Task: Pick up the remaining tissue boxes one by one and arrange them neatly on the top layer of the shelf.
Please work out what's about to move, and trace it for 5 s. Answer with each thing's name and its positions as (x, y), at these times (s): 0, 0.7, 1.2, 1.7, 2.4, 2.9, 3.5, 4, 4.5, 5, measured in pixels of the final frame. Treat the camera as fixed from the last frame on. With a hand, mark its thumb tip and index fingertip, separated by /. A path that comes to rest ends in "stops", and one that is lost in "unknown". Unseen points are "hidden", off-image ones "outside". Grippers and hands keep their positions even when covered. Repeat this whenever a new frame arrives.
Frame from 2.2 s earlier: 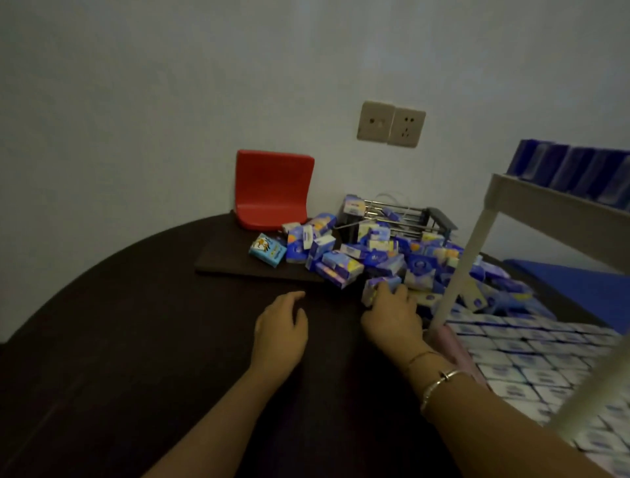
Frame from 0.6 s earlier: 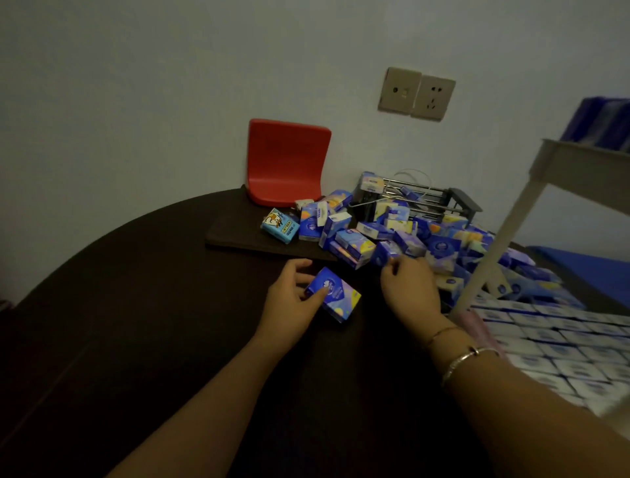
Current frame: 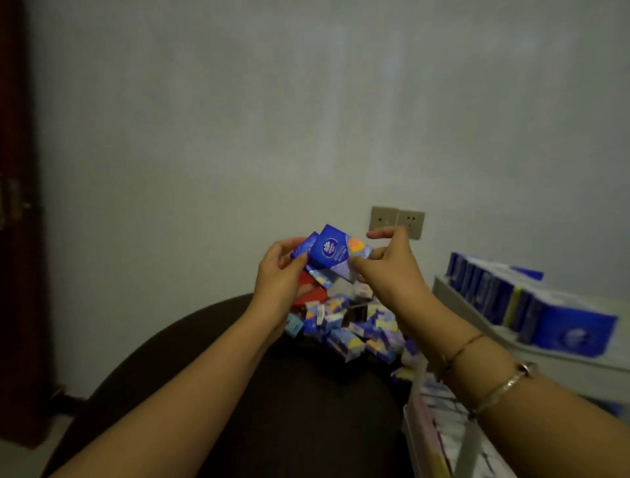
blue tissue pack with yellow patch: (309, 254) (540, 194) (547, 287) (542, 278) hidden hidden hidden hidden hidden hidden
blue tissue pack with orange patch: (340, 251) (572, 191) (564, 295) (550, 294) stops
light blue and pink tissue pack: (343, 347) (343, 347) (343, 347) (343, 347) (343, 347) (343, 347) (338, 347) (317, 301) (330, 221) (525, 171)
blue tissue pack with yellow corner: (348, 339) (348, 339) (348, 339) (348, 339) (348, 339) (348, 339) (346, 339) (329, 295) (363, 208) (593, 172)
light blue tissue pack: (331, 328) (331, 328) (331, 328) (331, 328) (331, 328) (331, 328) (331, 328) (298, 300) (311, 215) hidden
left hand: (306, 255)/(307, 243) (558, 181)/(556, 154) (500, 250)/(470, 253) (490, 269)/(501, 270) (319, 270)/(313, 246) (281, 352)/(285, 326) (325, 342)/(333, 332) (304, 304)/(302, 303) (331, 211)/(332, 212) (510, 158)/(509, 163)
right hand: (353, 253)/(368, 233) (551, 214)/(549, 171) (573, 320)/(555, 292) (530, 325)/(516, 321) (377, 254)/(360, 221) (340, 360)/(353, 338) (342, 351)/(351, 336) (325, 307)/(333, 295) (359, 226)/(367, 209) (619, 176)/(583, 195)

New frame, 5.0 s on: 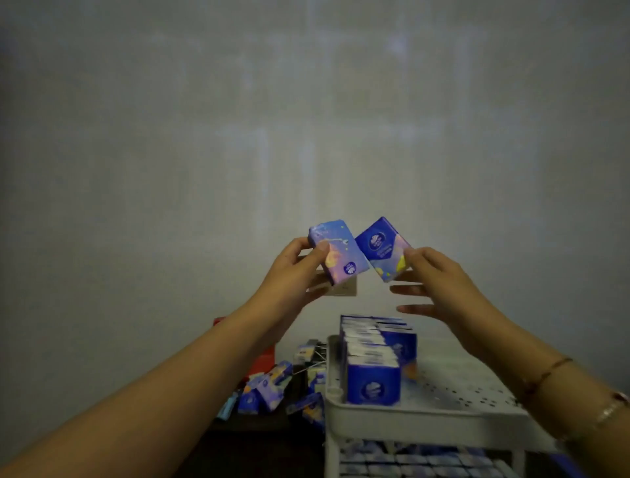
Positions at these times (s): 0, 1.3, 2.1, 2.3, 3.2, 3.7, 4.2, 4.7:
light blue and pink tissue pack: (339, 251) (424, 315) (411, 375) stops
blue tissue pack with yellow corner: (383, 248) (404, 354) (404, 354) (404, 354) hidden hidden hidden hidden
light blue tissue pack: hidden (417, 273) (409, 344) hidden hidden hidden hidden hidden
blue tissue pack with white flowers: hidden hidden hidden hidden (251, 391) (262, 389) (256, 381) (209, 360)
blue tissue pack with orange patch: (244, 397) (244, 397) (244, 397) (244, 397) (244, 397) (251, 398) (245, 401) (203, 398)
left hand: (326, 243)/(332, 245) (413, 294)/(405, 275) (366, 327)/(370, 316) (323, 310)/(331, 289) (223, 426)/(234, 400) (252, 405)/(257, 394) (246, 404)/(248, 391) (204, 378)/(207, 379)
right hand: (403, 249)/(395, 262) (419, 314)/(419, 292) (418, 380)/(411, 370) (427, 319)/(398, 285) (274, 424)/(283, 394) (263, 403)/(277, 380) (256, 388)/(259, 387) (234, 355)/(222, 367)

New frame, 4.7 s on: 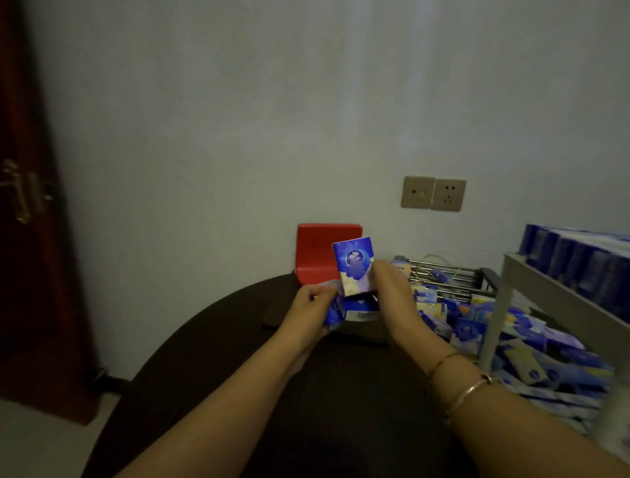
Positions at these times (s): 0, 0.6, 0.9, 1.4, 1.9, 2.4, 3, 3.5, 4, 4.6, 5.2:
blue tissue pack with white flowers: (355, 266) (537, 98) outside outside outside outside outside outside outside outside outside
blue tissue pack with orange patch: (334, 306) (444, 200) (553, 156) outside outside outside outside outside outside outside hidden
left hand: (336, 285)/(335, 287) (425, 181)/(407, 168) (569, 113)/(523, 119) outside outside outside outside outside outside outside/(610, 198) (297, 345)/(307, 319)
right hand: (376, 263)/(369, 275) (510, 123)/(521, 108) outside outside outside outside outside outside outside outside (367, 353)/(374, 340)

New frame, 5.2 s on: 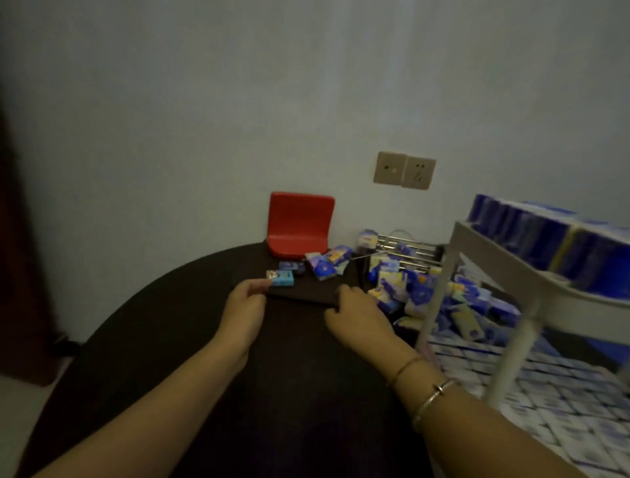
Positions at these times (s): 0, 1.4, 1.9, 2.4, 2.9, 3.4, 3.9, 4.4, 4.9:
blue tissue pack with pink corner: (321, 266) (308, 286) (305, 352) (301, 332) (376, 128) outside (615, 226) (617, 230) hidden
light blue and orange tissue pack: (339, 254) (323, 272) (323, 318) (339, 295) (433, 109) outside (594, 214) (611, 213) hidden
left hand: (261, 298)/(272, 276) (282, 295)/(283, 282) (318, 317)/(302, 301) (311, 352)/(294, 320) (397, 160)/(364, 110) outside/(600, 69) (532, 201)/(506, 180) (492, 186)/(480, 167) (262, 275)/(270, 253)
right hand: (326, 307)/(335, 297) (309, 285)/(311, 273) (319, 320)/(322, 314) (336, 297)/(352, 276) (433, 104)/(433, 79) (602, 114)/(603, 84) (596, 237)/(577, 211) (619, 188)/(580, 157) (314, 238)/(318, 228)

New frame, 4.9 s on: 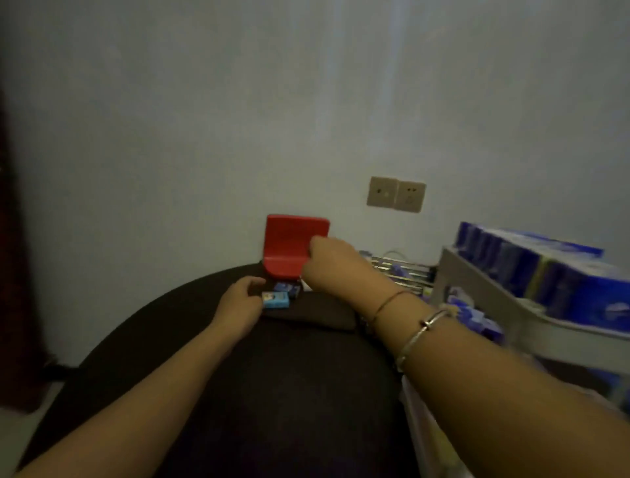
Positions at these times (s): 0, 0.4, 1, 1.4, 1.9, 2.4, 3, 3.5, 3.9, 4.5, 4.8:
turquoise cartoon tissue pack: (276, 300) (276, 300) (280, 301) (267, 319) (261, 339) (259, 315) (354, 229) (459, 212) (449, 230) (478, 223) (470, 232)
dark navy tissue pack: (287, 290) (287, 290) (287, 290) (277, 300) (270, 328) (275, 309) (378, 193) (497, 177) (485, 198) (536, 218) (518, 246)
white tissue pack: (306, 285) (306, 285) (305, 280) (296, 296) (290, 327) (304, 313) (441, 201) (475, 225) (470, 239) hidden hidden
left hand: (256, 299)/(264, 276) (266, 305)/(266, 278) (289, 304)/(285, 283) (281, 325)/(277, 304) (277, 355)/(263, 313) (274, 326)/(261, 307) (380, 204)/(376, 210) (488, 188)/(489, 202) (483, 210)/(467, 218) (512, 220)/(498, 218) (503, 252)/(478, 226)
right hand: (307, 263)/(311, 253) (310, 300)/(308, 280) (300, 292)/(303, 283) (292, 306)/(292, 305) (294, 322)/(303, 312) (296, 323)/(308, 300) (442, 211)/(441, 169) (484, 224)/(467, 189) (473, 243)/(460, 222) (500, 206)/(489, 203) (489, 240)/(469, 208)

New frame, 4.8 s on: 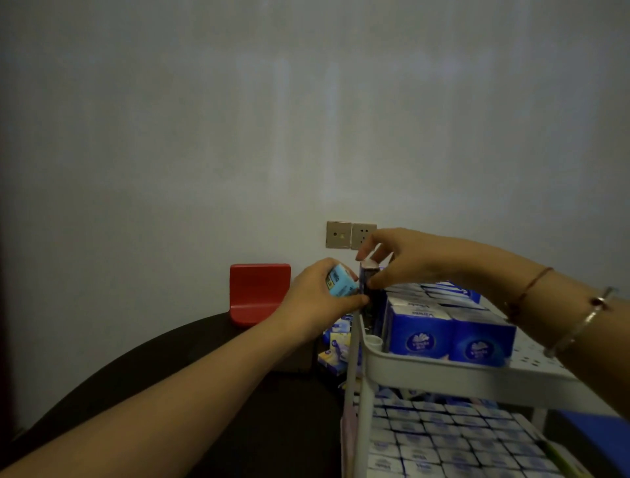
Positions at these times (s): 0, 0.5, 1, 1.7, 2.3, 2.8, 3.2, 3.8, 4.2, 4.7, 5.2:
white two-tier plastic shelf: (461, 397) (461, 397) (461, 397) (461, 397) (499, 425) (428, 437) (235, 406) (171, 393) stops
turquoise cartoon tissue pack: (341, 281) (340, 284) (359, 271) (368, 316) (380, 321) hidden hidden hidden hidden hidden hidden
dark navy tissue pack: (372, 291) (374, 308) (374, 308) hidden hidden hidden hidden hidden hidden hidden hidden
left hand: (369, 296)/(356, 273) (372, 300)/(350, 267) (381, 311)/(352, 242) (358, 327)/(378, 317) (378, 334)/(393, 338) (320, 361)/(344, 366) (53, 348)/(95, 344) (31, 425)/outside (317, 422)/(307, 404) (359, 397)/(339, 366) (356, 403)/(341, 382)
right hand: (363, 285)/(352, 258) (346, 251)/(352, 264) (353, 248)/(347, 260) (347, 294)/(361, 281) (478, 292)/(472, 293) (392, 390)/(407, 344) (157, 370)/(191, 314) (165, 372)/(182, 304) (365, 410)/(361, 381) (388, 410)/(396, 386) (386, 420)/(391, 398)

